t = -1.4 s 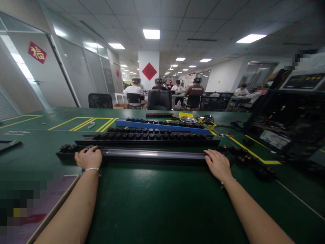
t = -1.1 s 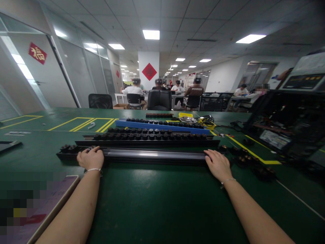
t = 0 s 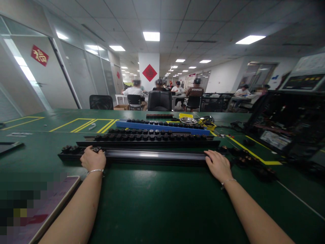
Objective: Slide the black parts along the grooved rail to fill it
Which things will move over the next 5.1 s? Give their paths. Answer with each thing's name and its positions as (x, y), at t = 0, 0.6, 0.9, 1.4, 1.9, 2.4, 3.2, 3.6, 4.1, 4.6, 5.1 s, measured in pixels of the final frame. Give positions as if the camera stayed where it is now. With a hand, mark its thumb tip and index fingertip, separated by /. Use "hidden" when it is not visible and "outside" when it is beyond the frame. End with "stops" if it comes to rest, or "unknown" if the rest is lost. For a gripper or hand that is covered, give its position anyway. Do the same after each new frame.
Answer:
small black plastic part: (96, 150) (99, 151) (101, 150) (102, 150) (104, 150) (108, 150) (112, 150) (113, 150) (116, 149) (117, 150) (119, 150)
left hand: (101, 149)/(92, 147) (105, 150)/(96, 147) (106, 150)/(97, 147) (107, 150)/(100, 147) (109, 149)/(101, 148) (112, 149)/(105, 147) (116, 150)/(110, 147) (117, 150)/(111, 147) (119, 150)/(113, 147) (121, 150)/(115, 146) (123, 150)/(116, 149)

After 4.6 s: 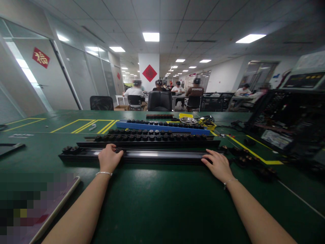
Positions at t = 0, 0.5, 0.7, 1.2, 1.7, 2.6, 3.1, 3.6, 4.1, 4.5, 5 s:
small black plastic part: (117, 150) (119, 151) (119, 150) (121, 151) (123, 151) (127, 151) (129, 151) (131, 151) (133, 151) (134, 151) (136, 151)
left hand: (121, 151)/(115, 147) (123, 150)/(116, 149) (124, 151)/(117, 153) (126, 151)/(118, 154) (128, 151)/(120, 154) (131, 152)/(124, 155) (131, 153)/(125, 155) (132, 153)/(127, 155) (132, 154)/(128, 154) (133, 153)/(130, 153) (133, 153)/(132, 154)

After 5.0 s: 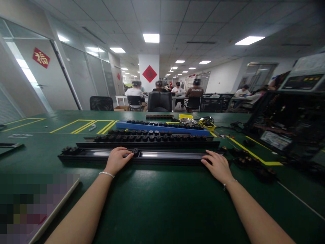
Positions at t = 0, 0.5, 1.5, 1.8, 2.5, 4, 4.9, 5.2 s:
small black plastic part: (136, 152) (138, 152) (143, 152) (143, 152) (147, 153) (151, 153) (155, 153) (156, 152)
left hand: (133, 154)/(132, 155) (135, 155)/(134, 154) (139, 157)/(139, 154) (139, 157)/(140, 154) (143, 160)/(144, 154) (145, 164)/(148, 155) (147, 165)/(151, 154) (147, 165)/(151, 153)
right hand: (202, 160)/(202, 159) (202, 160)/(202, 159) (202, 160)/(202, 160) (203, 160)/(202, 161) (203, 160)/(203, 161) (160, 165)/(156, 157) (163, 166)/(157, 157) (163, 166)/(158, 157)

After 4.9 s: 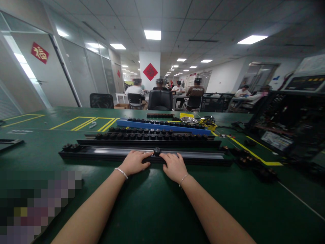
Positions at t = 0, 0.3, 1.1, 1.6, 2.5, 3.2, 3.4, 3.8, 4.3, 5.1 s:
small black plastic part: (157, 151) (158, 151) (161, 152) (163, 151) (165, 152) (168, 152) (170, 152) (173, 152) (177, 153) (180, 153)
right hand: (165, 165)/(160, 156) (165, 165)/(160, 156) (168, 164)/(163, 156) (170, 163)/(165, 156) (172, 162)/(167, 157) (173, 160)/(170, 157) (174, 159)/(173, 158) (172, 154)/(176, 157) (175, 154)/(177, 152) (178, 153)/(180, 153)

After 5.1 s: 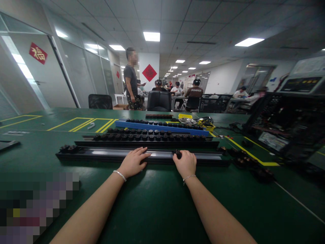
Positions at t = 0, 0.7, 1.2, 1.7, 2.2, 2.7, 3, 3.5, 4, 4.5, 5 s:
small black plastic part: (178, 154) (182, 154) (185, 154) (188, 154) (188, 154) (190, 154) (192, 154) (196, 155) (197, 154) (199, 154) (201, 154)
right hand: (176, 154)/(178, 154) (180, 154)/(182, 154) (183, 154)/(184, 153) (186, 154)/(187, 154) (185, 155)/(188, 155) (188, 155)/(189, 155) (189, 155)/(191, 155) (193, 155)/(195, 154) (194, 155)/(197, 154) (195, 154)/(199, 154) (197, 155)/(200, 154)

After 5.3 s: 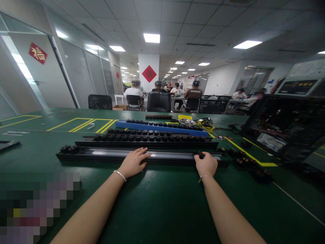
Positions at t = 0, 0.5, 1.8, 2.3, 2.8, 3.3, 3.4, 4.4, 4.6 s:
small black plastic part: (201, 155) (202, 156) (208, 156) (210, 156) (213, 156) (214, 157) (214, 156) (217, 157) (218, 157)
right hand: (198, 155)/(201, 154) (199, 155)/(201, 154) (205, 156)/(208, 155) (206, 157)/(209, 155) (210, 156)/(213, 155) (210, 156)/(213, 155) (210, 156)/(213, 154) (213, 157)/(217, 155) (215, 157)/(218, 156)

